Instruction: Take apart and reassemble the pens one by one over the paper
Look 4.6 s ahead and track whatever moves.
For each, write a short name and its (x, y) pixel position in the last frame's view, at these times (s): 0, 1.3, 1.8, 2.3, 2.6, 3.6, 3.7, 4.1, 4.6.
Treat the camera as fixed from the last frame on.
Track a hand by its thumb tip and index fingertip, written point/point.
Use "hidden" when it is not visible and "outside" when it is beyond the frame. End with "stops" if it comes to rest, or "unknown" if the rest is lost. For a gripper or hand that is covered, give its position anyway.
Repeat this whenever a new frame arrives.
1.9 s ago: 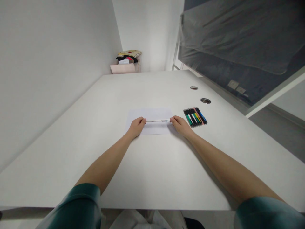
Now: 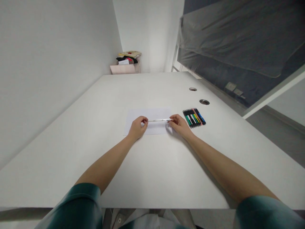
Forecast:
left hand: (147, 123)/(148, 121) (149, 119)/(146, 129) (150, 122)/(151, 124) (151, 123)/(152, 124) (152, 125)/(153, 124) (152, 123)/(152, 125) (152, 123)/(150, 127) (153, 127)/(153, 124) (152, 124)/(152, 125)
right hand: (169, 123)/(170, 119) (166, 126)/(163, 125) (166, 126)/(165, 125) (167, 126)/(164, 123) (165, 126)/(163, 124) (165, 126)/(162, 125) (164, 126)/(161, 125) (165, 126)/(163, 124) (166, 126)/(163, 123)

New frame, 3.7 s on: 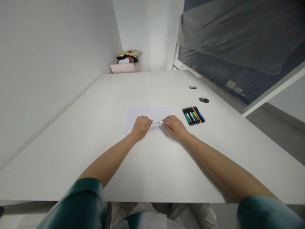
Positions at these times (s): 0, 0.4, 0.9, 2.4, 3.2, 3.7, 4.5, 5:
white pen: (159, 122) (159, 122) (160, 121) (162, 121) (165, 122) stops
white pen front section: hidden hidden hidden (152, 122) (147, 120) stops
left hand: (151, 120)/(150, 125) (152, 124)/(153, 122) (151, 121)/(151, 123) (150, 124)/(153, 122) (147, 122)/(150, 121) (148, 121)/(148, 117) (151, 129)/(145, 118) (150, 127)/(146, 117)
right hand: (163, 124)/(161, 123) (164, 124)/(162, 122) (165, 123)/(163, 121) (167, 123)/(163, 121) (163, 127)/(162, 128) (164, 125)/(163, 121) (163, 130)/(166, 119) (164, 129)/(165, 117)

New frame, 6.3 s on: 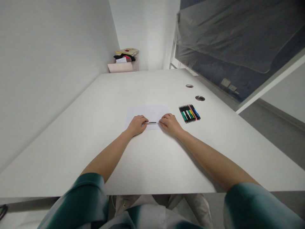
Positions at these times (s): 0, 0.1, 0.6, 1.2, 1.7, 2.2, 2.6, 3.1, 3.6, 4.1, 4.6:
white pen: (162, 121) (161, 120) (159, 122) (164, 119) (163, 121) (162, 121) (157, 122) stops
right hand: (160, 123)/(158, 123) (160, 123)/(158, 123) (159, 124)/(155, 124) (165, 120)/(162, 117) (163, 122)/(160, 122) (162, 123)/(160, 121) (160, 123)/(157, 122) stops

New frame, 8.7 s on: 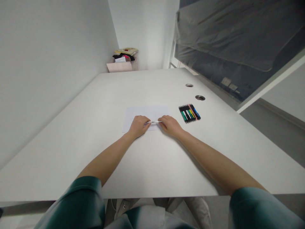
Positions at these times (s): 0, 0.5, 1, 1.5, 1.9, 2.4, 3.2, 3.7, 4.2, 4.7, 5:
white pen: (154, 122) (154, 123) (154, 123) (154, 123) (154, 122) (157, 119) (159, 118) (162, 121) (173, 118) stops
right hand: (159, 123)/(158, 122) (159, 123)/(157, 122) (159, 124)/(157, 123) (157, 124)/(156, 125) (159, 123)/(158, 123) (168, 112)/(165, 115) (171, 112)/(167, 114) (160, 120)/(157, 119) (164, 120)/(166, 122) stops

